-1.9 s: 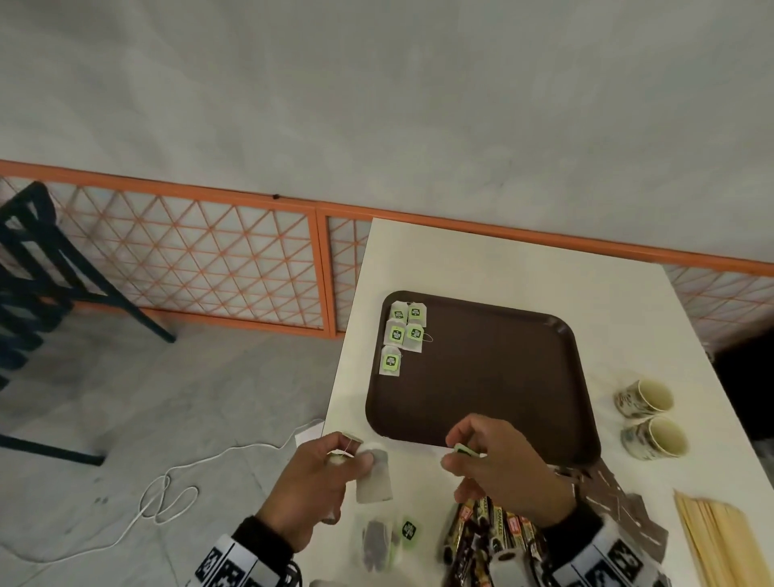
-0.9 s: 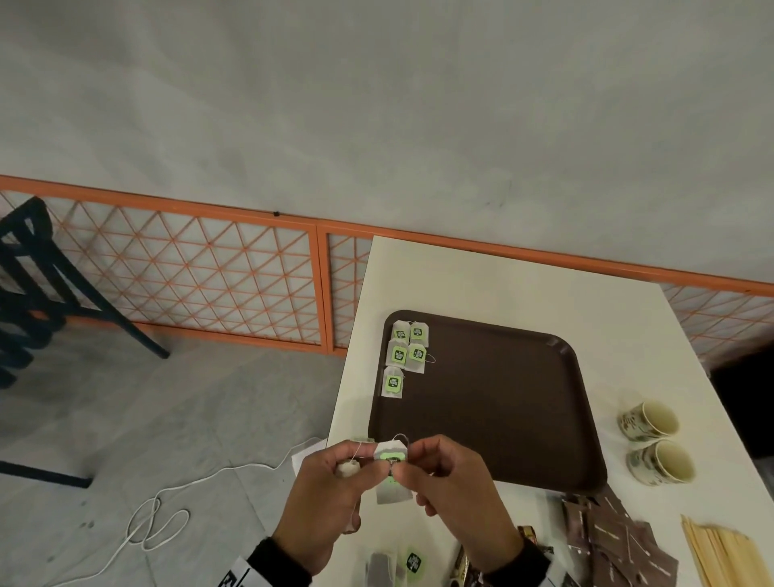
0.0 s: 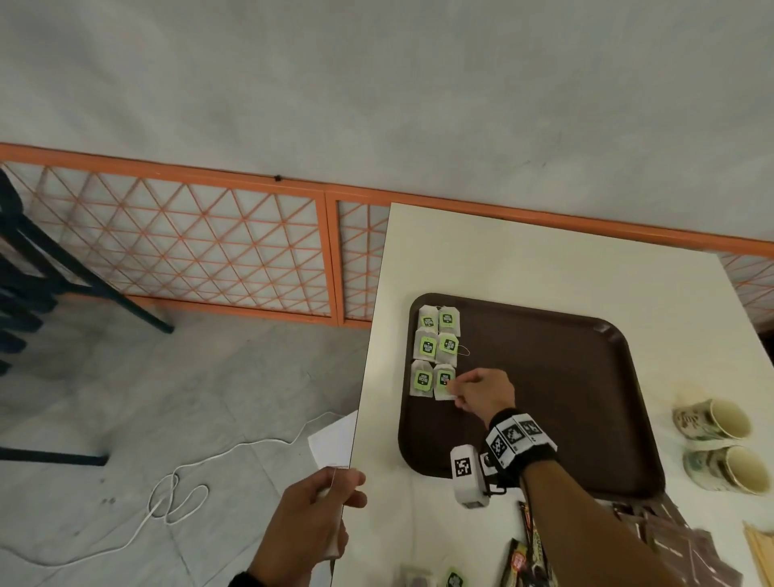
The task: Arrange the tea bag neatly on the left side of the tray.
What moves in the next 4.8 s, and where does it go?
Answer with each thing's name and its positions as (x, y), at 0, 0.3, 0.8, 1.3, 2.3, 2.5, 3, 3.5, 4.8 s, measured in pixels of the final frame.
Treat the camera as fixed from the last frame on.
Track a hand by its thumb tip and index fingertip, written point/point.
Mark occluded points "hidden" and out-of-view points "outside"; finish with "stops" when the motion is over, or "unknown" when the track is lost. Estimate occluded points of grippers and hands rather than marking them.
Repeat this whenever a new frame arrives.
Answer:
white tea bag with green tag: hidden (348, 504) (457, 502) (559, 545) (486, 565) outside (409, 568) (406, 583) (429, 411)
white tea bag with green tag: hidden hidden hidden (510, 562) (439, 544) (423, 552) (372, 526) (371, 538) (338, 479)
left hand: (355, 469)/(367, 486) (344, 436)/(377, 456) (416, 443)/(466, 455) (457, 479)/(533, 500) (482, 529)/(491, 540) (465, 546)/(485, 529) (418, 527)/(438, 500) (424, 545)/(437, 530) (368, 464)/(369, 476)
right hand: (449, 385)/(455, 384) (455, 379)/(461, 387) (455, 532)/(473, 527) (582, 565)/(579, 562) (539, 568)/(544, 571) (490, 523)/(460, 471) (461, 515)/(420, 479) (417, 540)/(399, 554) (430, 414)/(434, 411)

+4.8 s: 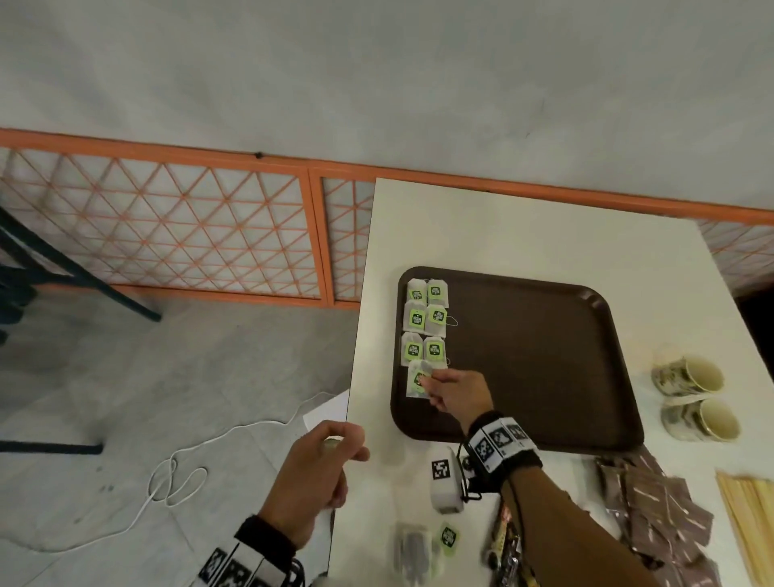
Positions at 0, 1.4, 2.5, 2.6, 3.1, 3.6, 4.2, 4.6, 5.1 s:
white tea bag with green tag: (333, 443) (462, 479) (433, 486) (430, 489) (435, 387) stops
left hand: (361, 427)/(363, 440) (464, 466)/(486, 459) (422, 465)/(433, 467) (419, 465)/(431, 470) (376, 471)/(378, 480) (384, 492)/(386, 501) (386, 505)/(387, 516) (417, 561)/(405, 518) (412, 559)/(411, 560)
right hand: (420, 382)/(424, 379) (460, 516)/(446, 478) (444, 464)/(441, 454) (442, 461)/(436, 461) (444, 371)/(441, 375) (435, 393)/(447, 388) (445, 411)/(454, 400) (457, 556)/(441, 517) (450, 545)/(451, 548)

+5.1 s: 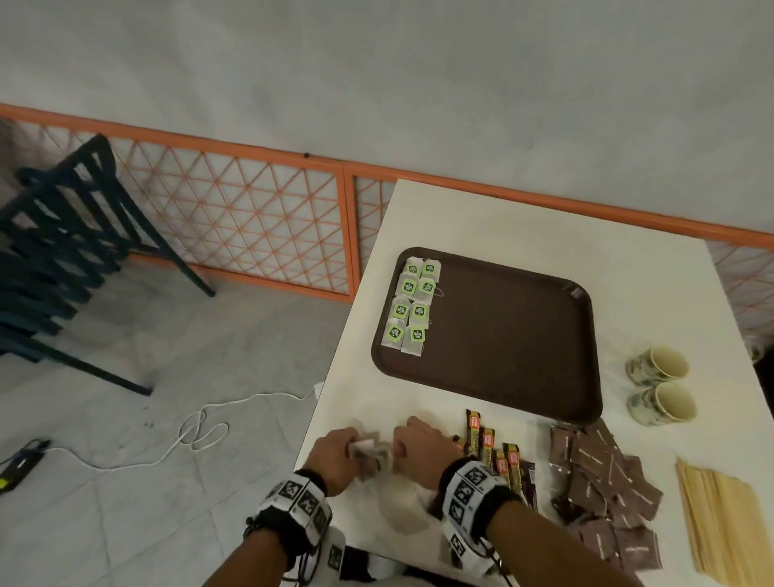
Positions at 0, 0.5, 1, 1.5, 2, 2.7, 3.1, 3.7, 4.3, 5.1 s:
white tea bag with green tag: (375, 454) (381, 427) (432, 361) (392, 343) (370, 351) (331, 359) (360, 360) (366, 377) (392, 351) (390, 342)
white tea bag with green tag: (363, 453) (370, 431) (364, 402) (359, 352) (329, 335) (300, 332) (322, 341) (336, 349) (318, 354) (355, 348)
left hand: (364, 462)/(361, 457) (380, 422)/(375, 428) (377, 399)/(375, 391) (388, 349)/(397, 335) (364, 330)/(365, 346) (337, 332)/(340, 346) (353, 336)/(361, 349) (366, 352)/(367, 362) (328, 347)/(346, 336) (354, 333)/(382, 333)
right hand: (399, 459)/(398, 458) (394, 407)/(396, 418) (440, 351)/(434, 353) (394, 338)/(390, 343) (394, 343)/(383, 324) (384, 342)/(370, 349) (371, 357)/(371, 342) (373, 373)/(375, 378) (395, 352)/(401, 359) (354, 350)/(362, 348)

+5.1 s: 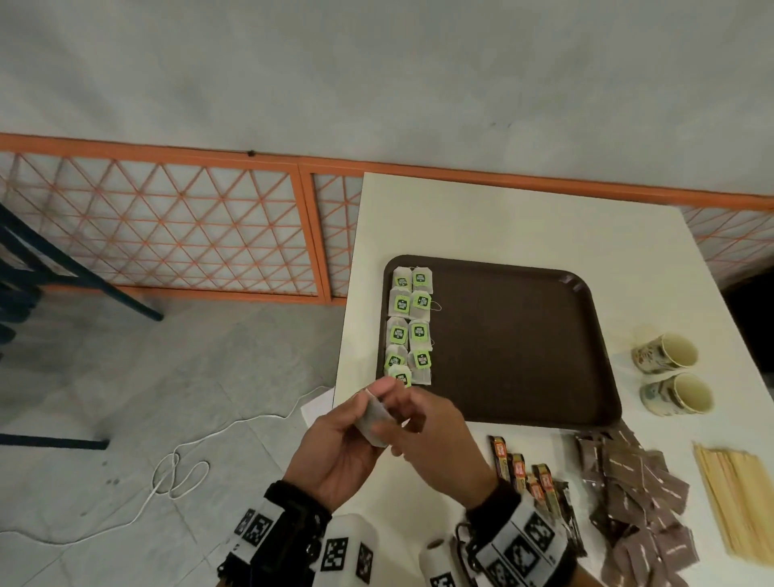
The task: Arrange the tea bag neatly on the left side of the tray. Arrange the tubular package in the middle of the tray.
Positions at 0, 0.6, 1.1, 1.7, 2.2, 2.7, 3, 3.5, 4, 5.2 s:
white tea bag with green tag: (376, 421) (396, 431) (393, 422) (419, 392) stops
bunch of brown stick packets: (524, 478) (524, 478) (524, 478) (524, 478) (524, 478) (524, 478) (524, 478) (524, 478) (536, 493) (508, 434)
left hand: (366, 393)/(397, 384) (392, 426)/(402, 417) (386, 422)/(392, 412) (365, 436)/(371, 440) (368, 437)/(372, 440) (365, 443)/(370, 447) (366, 444)/(371, 448) (437, 477)/(419, 494) (533, 489)/(483, 454) (502, 441)/(494, 427)
right hand: (373, 421)/(380, 414) (409, 424)/(406, 410) (401, 417)/(404, 416) (420, 390)/(431, 393) (393, 379)/(393, 363) (418, 376)/(430, 370) (415, 388)/(429, 381) (557, 476)/(582, 514) (533, 509)/(555, 490) (546, 476)/(543, 467)

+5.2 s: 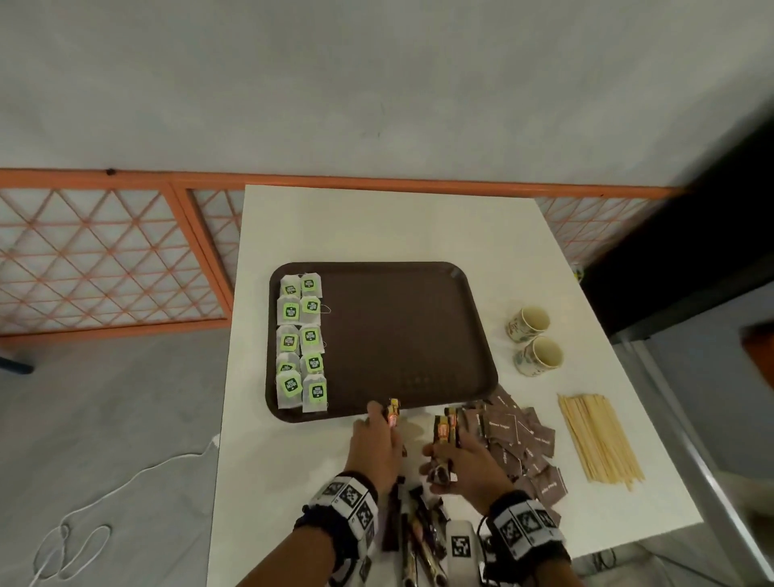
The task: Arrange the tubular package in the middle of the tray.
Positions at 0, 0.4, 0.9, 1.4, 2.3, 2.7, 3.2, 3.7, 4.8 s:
bunch of brown stick packets: (392, 418) (364, 397) (350, 373) (341, 334) (292, 249) (268, 246) (257, 242) (247, 239) (285, 262)
brown and orange stick packet: hidden hidden hidden (369, 372) (344, 297) (377, 284) (348, 276) stops
left hand: (392, 426)/(385, 414) (386, 410)/(386, 402) (362, 369)/(367, 383) (346, 360)/(352, 358) (314, 302)/(314, 303) (300, 318)/(300, 326) (296, 326)/(299, 332) (284, 312)/(293, 323) (298, 314)/(303, 326)
right hand: (432, 449)/(431, 441) (429, 434)/(426, 421) (367, 393)/(355, 402) (379, 365)/(368, 367) (363, 292)/(361, 290) (375, 284)/(377, 272) (352, 281)/(349, 272) (346, 279)/(341, 272) (368, 298)/(371, 301)

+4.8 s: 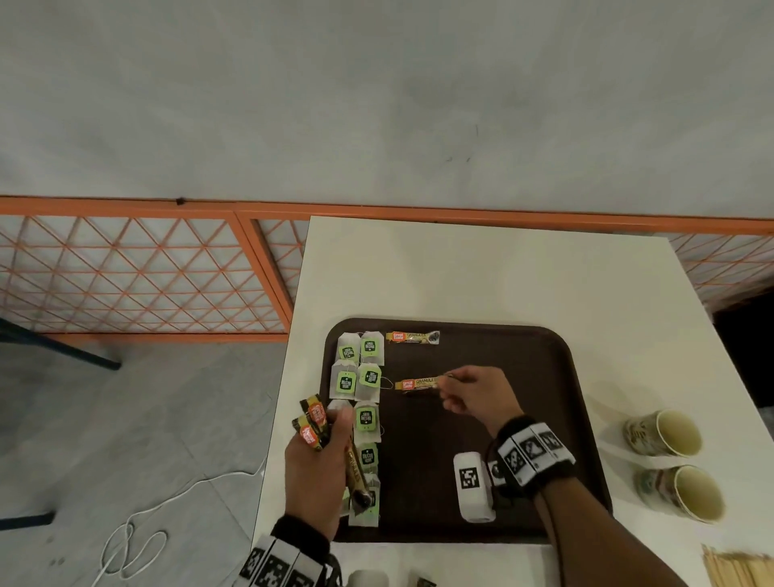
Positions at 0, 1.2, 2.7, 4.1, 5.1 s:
bunch of brown stick packets: (329, 438) (315, 446) (328, 475) (368, 480) (305, 497)
brown and orange stick packet: (421, 384) (412, 350) stops
brown and orange stick packet: hidden hidden hidden (398, 466) (404, 376)
left hand: (351, 412)/(357, 424) (338, 418)/(347, 427) (365, 473)/(366, 481) (407, 464)/(404, 477) (334, 473)/(344, 492)
right hand: (440, 379)/(443, 380) (373, 397)/(383, 400) (420, 373)/(412, 365) (418, 469)/(411, 461) (417, 376)/(409, 374)

